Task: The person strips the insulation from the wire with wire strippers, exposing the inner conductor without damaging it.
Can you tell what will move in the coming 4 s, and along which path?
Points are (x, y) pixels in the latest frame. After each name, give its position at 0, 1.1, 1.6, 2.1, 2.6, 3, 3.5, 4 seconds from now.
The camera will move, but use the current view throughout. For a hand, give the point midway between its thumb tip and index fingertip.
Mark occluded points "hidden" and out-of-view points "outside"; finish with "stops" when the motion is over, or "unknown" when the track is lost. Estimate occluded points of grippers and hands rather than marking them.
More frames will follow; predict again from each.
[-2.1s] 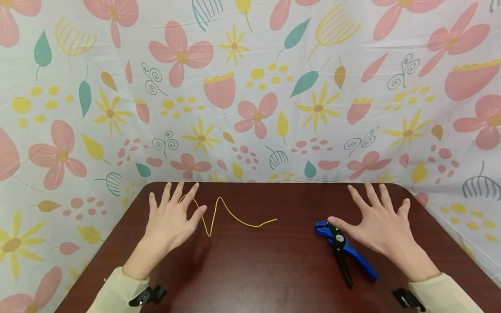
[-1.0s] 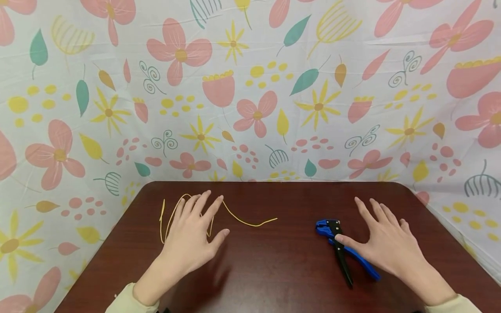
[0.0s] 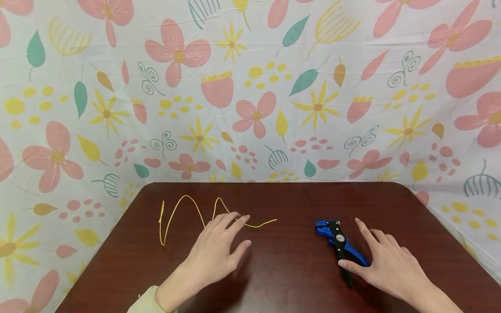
left hand: (258, 229) (272, 230) (270, 224) (271, 226) (271, 228) (272, 227) (272, 232) (270, 235)
right hand: (357, 240) (358, 263) (357, 265) (356, 262) stops

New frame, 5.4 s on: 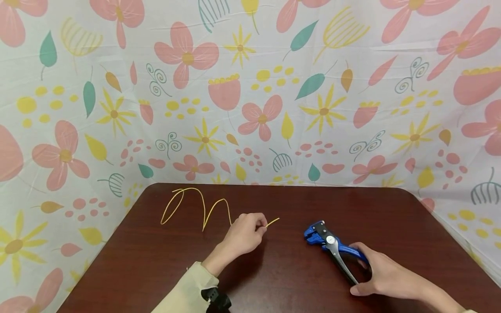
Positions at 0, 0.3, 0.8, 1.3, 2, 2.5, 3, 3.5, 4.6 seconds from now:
yellow wire: (210, 212) (209, 214) (205, 215) (201, 216) (201, 214) (199, 211) (197, 209) (197, 209) (194, 204)
blue and black wire strippers: (333, 243) (332, 243) (328, 242) (321, 244) (326, 232) (331, 219) (329, 215) (326, 217) (315, 219)
left hand: (274, 229) (274, 229) (271, 229) (269, 229) (269, 228) (268, 226) (266, 225) (266, 224) (263, 220)
right hand: (357, 268) (354, 264) (349, 260) (343, 261) (343, 253) (336, 238) (335, 238) (332, 237) (316, 234)

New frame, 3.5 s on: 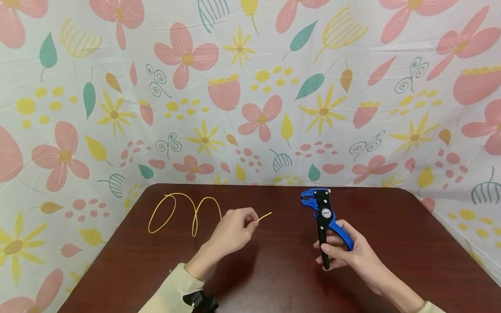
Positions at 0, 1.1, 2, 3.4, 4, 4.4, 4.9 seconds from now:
yellow wire: (197, 210) (194, 205) (195, 202) (198, 201) (201, 200) stops
blue and black wire strippers: (326, 217) (316, 220) (316, 217) (304, 226) (300, 228) stops
left hand: (266, 224) (263, 221) (262, 220) (264, 214) (267, 214) stops
right hand: (332, 238) (316, 235) (313, 226) (303, 239) (298, 240) stops

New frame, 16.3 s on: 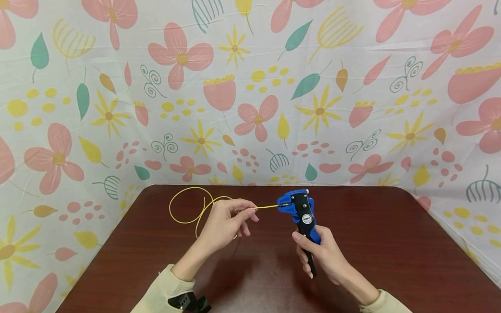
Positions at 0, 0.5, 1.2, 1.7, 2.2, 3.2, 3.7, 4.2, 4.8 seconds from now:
right hand: (303, 237) (304, 237) (304, 237) (303, 237) (305, 239) (310, 235) (313, 240) (313, 241) (315, 244)

